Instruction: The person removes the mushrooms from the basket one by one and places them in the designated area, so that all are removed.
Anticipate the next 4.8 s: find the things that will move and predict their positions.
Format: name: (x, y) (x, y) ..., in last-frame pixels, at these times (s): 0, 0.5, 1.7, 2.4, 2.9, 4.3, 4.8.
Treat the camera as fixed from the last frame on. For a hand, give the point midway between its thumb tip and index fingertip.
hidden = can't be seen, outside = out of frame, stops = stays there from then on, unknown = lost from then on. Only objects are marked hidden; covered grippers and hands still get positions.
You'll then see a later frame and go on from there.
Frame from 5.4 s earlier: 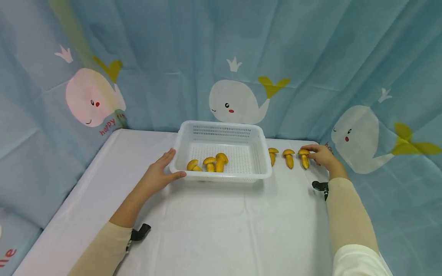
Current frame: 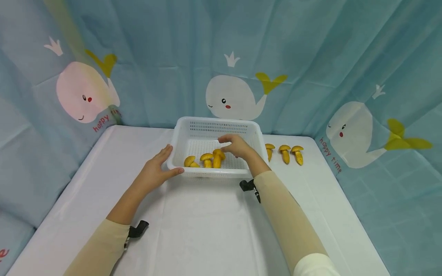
yellow mushroom: (218, 158) (218, 158) (220, 149) (225, 148) (235, 154) (273, 159) (281, 163)
right hand: (214, 145) (215, 152) (215, 140) (222, 139) (233, 146) (273, 150) (279, 153)

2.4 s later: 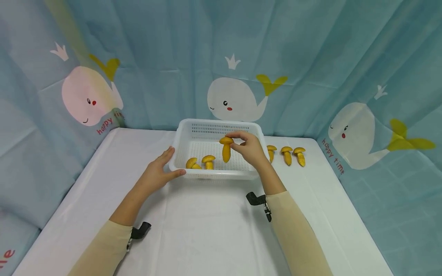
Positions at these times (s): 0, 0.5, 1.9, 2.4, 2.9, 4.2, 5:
yellow mushroom: (227, 149) (236, 155) (274, 160) (282, 164) (277, 170) (274, 176) (274, 175)
right hand: (223, 140) (234, 147) (274, 151) (281, 154) (275, 162) (272, 164) (269, 152)

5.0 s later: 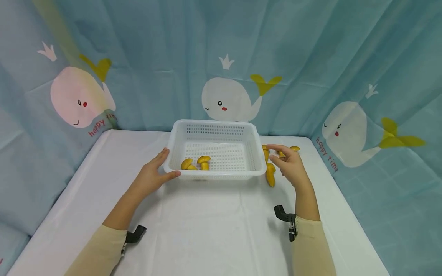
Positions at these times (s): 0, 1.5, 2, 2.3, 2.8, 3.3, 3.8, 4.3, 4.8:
yellow mushroom: (204, 163) (204, 163) (204, 163) (204, 163) (204, 162) (204, 162) (203, 158) (207, 155) (224, 156)
right hand: (265, 152) (195, 148) (195, 153) (197, 157) (198, 160) (200, 160) (198, 152) (203, 147) (221, 148)

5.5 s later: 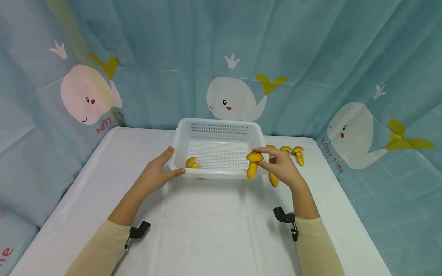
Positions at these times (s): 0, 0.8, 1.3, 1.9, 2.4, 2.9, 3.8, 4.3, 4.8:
yellow mushroom: (253, 165) (281, 162) (293, 164) (294, 172) (292, 175) stops
right hand: (252, 158) (279, 154) (292, 157) (292, 164) (291, 169) (290, 169) (296, 161) (283, 150) (251, 139)

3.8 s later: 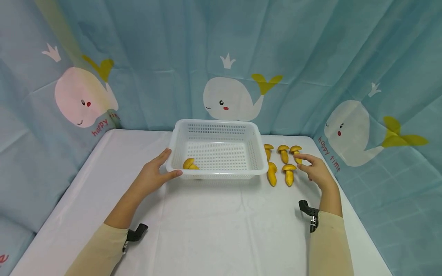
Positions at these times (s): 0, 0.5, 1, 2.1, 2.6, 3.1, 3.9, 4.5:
right hand: (294, 161) (280, 149) (248, 139) (190, 148) (182, 154) (183, 159) (183, 164) (181, 158)

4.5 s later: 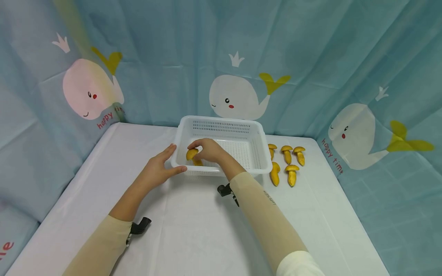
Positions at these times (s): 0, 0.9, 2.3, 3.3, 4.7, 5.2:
yellow mushroom: (194, 156) (194, 150) (223, 150) (261, 160) (312, 166) (309, 174)
right hand: (186, 155) (186, 144) (219, 143) (258, 154) (309, 159) (306, 167)

